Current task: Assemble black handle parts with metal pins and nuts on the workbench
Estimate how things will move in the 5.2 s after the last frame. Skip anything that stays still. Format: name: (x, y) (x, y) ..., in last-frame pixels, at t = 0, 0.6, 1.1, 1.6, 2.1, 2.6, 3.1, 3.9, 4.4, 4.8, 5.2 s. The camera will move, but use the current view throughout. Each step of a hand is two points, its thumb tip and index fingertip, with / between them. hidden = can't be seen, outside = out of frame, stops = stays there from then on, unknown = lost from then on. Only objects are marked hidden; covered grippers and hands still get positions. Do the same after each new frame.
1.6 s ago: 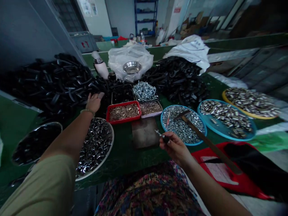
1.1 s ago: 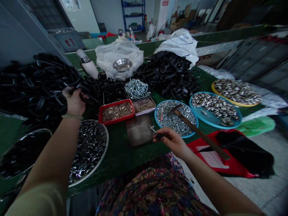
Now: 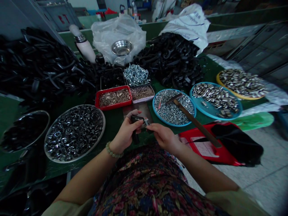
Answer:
black lever handle: (136, 121) (133, 123) (136, 122) (139, 124) (140, 128) (140, 133) (139, 129) (136, 129) (136, 131) (138, 144) (138, 144)
black knob with bolt: (147, 122) (149, 126) (148, 125) (149, 128) (149, 133) (148, 137) (152, 136) (147, 133) (149, 136) (153, 152) (152, 150)
left hand: (144, 120)/(140, 112) (140, 121)/(141, 112) (144, 122)/(138, 112) (148, 126)/(144, 119) (146, 134)/(145, 122) (146, 141)/(145, 126) (148, 136)/(142, 122) (144, 132)/(138, 121) (144, 136)/(138, 123) (148, 157)/(141, 135) (148, 155)/(142, 136)
right hand: (153, 133)/(145, 129) (157, 134)/(148, 130) (156, 134)/(147, 130) (155, 138)/(147, 134) (156, 140)/(148, 138) (155, 146)/(147, 144) (155, 138)/(151, 132) (150, 136)/(143, 128) (151, 139)/(144, 125) (156, 152)/(144, 135) (155, 148)/(145, 134)

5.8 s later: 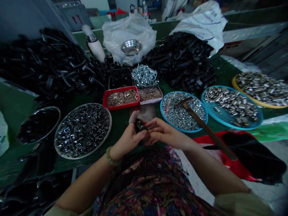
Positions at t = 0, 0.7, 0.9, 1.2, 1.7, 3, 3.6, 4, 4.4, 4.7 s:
black lever handle: (139, 125) (141, 123) (141, 123) (141, 122) (141, 121) (142, 113) (141, 114) (140, 116) (139, 116) (142, 113)
black knob with bolt: (145, 133) (145, 122) (145, 121) (145, 121) (145, 121) (133, 107) (133, 110) (134, 114) (135, 116) (137, 114)
silver metal sleeve: hidden hidden hidden hidden hidden hidden (177, 110) (145, 110) (142, 111) (146, 106)
small metal pin: hidden (127, 93) (131, 91) (144, 113) (145, 114) hidden hidden hidden hidden hidden
left hand: (147, 130)/(140, 111) (143, 127)/(143, 116) (143, 127)/(142, 115) (142, 127)/(141, 115) (142, 126)/(141, 114) (133, 104)/(141, 102) (144, 112)/(134, 102) (145, 115)/(133, 103) (146, 117)/(137, 100) (148, 115)/(142, 102)
right hand: (149, 128)/(147, 125) (128, 94)/(127, 95) (133, 92)/(131, 93) (147, 113)/(144, 113) (152, 115)/(152, 112) (215, 108)/(215, 105) (172, 113)/(173, 109) (146, 110)/(146, 108) (143, 112)/(144, 111) (146, 110)/(147, 109)

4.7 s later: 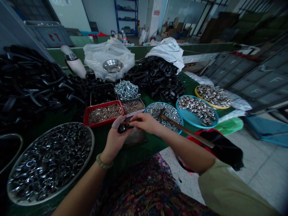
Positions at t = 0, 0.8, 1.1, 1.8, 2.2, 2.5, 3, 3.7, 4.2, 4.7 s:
wooden-handled hammer: (181, 127) (181, 127) (181, 127) (181, 127) (181, 127) (181, 127) (181, 127) (181, 127) (181, 127) (164, 118)
black lever handle: (126, 127) (125, 127) (126, 127) (125, 137) (125, 148) (127, 152) (124, 145) (121, 138) (125, 135) (126, 137)
black knob with bolt: (121, 129) hidden hidden hidden hidden hidden hidden (130, 139) stops
silver metal sleeve: (129, 120) (130, 122) (128, 122) (121, 121) (127, 127) (128, 127) (130, 129) (133, 130) stops
black handle with ring: hidden hidden hidden (147, 113) (145, 144) (143, 149) (132, 138) (123, 128) (129, 126) (129, 126)
small metal pin: hidden hidden hidden hidden hidden hidden (112, 107) (135, 125) (135, 127) hidden
small metal pin: hidden hidden hidden hidden hidden hidden hidden (107, 106) (125, 126) (126, 126)
left hand: (131, 128)/(125, 116) (132, 129)/(129, 118) (134, 129)/(134, 123) (122, 124)/(124, 125) (128, 132)/(130, 128) (130, 131)/(131, 129) (124, 142)/(130, 137) (106, 109)/(109, 105) (124, 128)/(126, 122) (125, 128)/(128, 123)
right hand: (129, 124)/(130, 122) (133, 124)/(133, 123) (130, 127)/(128, 127) (150, 96)/(147, 100) (129, 123)/(133, 131) (129, 124)/(133, 133) (114, 111)/(114, 110) (137, 124)/(135, 124) (136, 129)/(136, 129) (166, 121)/(167, 117)

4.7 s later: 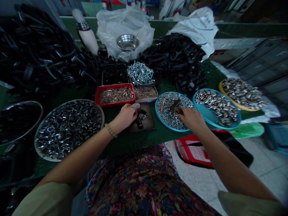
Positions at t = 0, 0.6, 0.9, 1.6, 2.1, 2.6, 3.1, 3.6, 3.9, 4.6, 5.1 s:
wooden-handled hammer: (179, 110) (154, 111) (150, 110) (146, 108) (181, 106) (192, 121) stops
black lever handle: (136, 122) (137, 121) (136, 121) (134, 118) (140, 117) (131, 117) (132, 117) (132, 117) (132, 116) (136, 121) (135, 120)
black knob with bolt: (140, 125) (142, 125) (142, 125) (142, 125) (146, 117) hidden hidden hidden hidden hidden hidden
silver metal sleeve: (144, 118) (145, 117) (144, 117) (145, 116) (151, 110) (137, 111) stops
black handle with ring: (141, 112) (139, 112) (139, 112) (137, 111) (143, 113) (143, 121) stops
thin red-handled pick: (162, 106) (162, 106) (162, 106) (162, 106) (162, 106) (153, 111) (143, 113) (140, 111) (150, 107) (165, 114) (162, 111)
left hand: (137, 113)/(140, 109) (134, 123)/(137, 114) (134, 123)/(137, 112) (136, 122)/(131, 104) (138, 119)/(144, 114) (135, 127)/(137, 122) (135, 128)/(137, 122) (135, 128)/(137, 122) (134, 128)/(135, 121) (139, 117)/(140, 116) (135, 118)/(138, 114)
right hand: (180, 114)/(181, 110) (155, 116)/(151, 111) (154, 115)/(151, 109) (147, 117)/(142, 109) (177, 111)/(174, 105) (158, 107)/(156, 105) (144, 111)/(145, 111) (141, 107)/(143, 109) (157, 98)/(155, 101) (168, 110)/(162, 107) (163, 113)/(160, 110)

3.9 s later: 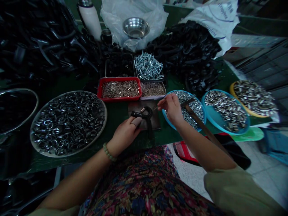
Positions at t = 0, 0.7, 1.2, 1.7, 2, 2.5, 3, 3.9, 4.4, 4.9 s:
black lever handle: (136, 115) (140, 120) (140, 119) (140, 119) (140, 119) (138, 119) (138, 116) (138, 121) (139, 118) (139, 116)
thin red-handled pick: (158, 107) (172, 114) (171, 113) (152, 116) (152, 116) (147, 121) (167, 110) hidden hidden hidden
tiny metal fastener: hidden hidden hidden hidden hidden hidden hidden (155, 87) (153, 99) (146, 106)
left hand: (139, 127)/(140, 120) (145, 117)/(145, 115) (141, 118)/(144, 112) (141, 121)/(144, 116) (141, 122)/(143, 116) (140, 122)/(142, 111) (143, 114)/(142, 106) (151, 88)/(153, 87) (144, 115)/(142, 115) (142, 120)/(143, 119)
right hand: (168, 97)/(165, 100) (176, 110)/(169, 107) (173, 114)/(170, 111) (154, 115)/(152, 115) (154, 116)/(151, 115) (149, 128)/(145, 128) (164, 115)/(162, 112) (155, 87)/(153, 88) (155, 100)/(152, 99) (148, 106)/(146, 107)

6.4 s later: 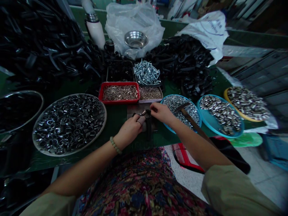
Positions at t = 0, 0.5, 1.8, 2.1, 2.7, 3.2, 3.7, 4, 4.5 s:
wooden-handled hammer: (197, 127) (197, 127) (197, 127) (185, 105) (163, 106) (161, 104) (154, 116) (177, 113) (180, 116)
black lever handle: (136, 116) (136, 115) (136, 115) (136, 116) (135, 116) (135, 115) (138, 124) stops
left hand: (141, 127)/(144, 121) (141, 126)/(144, 120) (142, 126)/(144, 121) (142, 126)/(144, 119) (141, 126)/(144, 120) (141, 127)/(144, 121) (145, 92)/(144, 94) (147, 87)/(148, 89) (146, 115)/(147, 113)
right hand: (151, 111)/(149, 111) (148, 108)/(147, 109) (147, 111)/(144, 111) (168, 111)/(167, 103) (161, 115)/(156, 106) (159, 114)/(154, 105) (160, 124)/(155, 113) (172, 120)/(170, 110) (171, 121)/(169, 112)

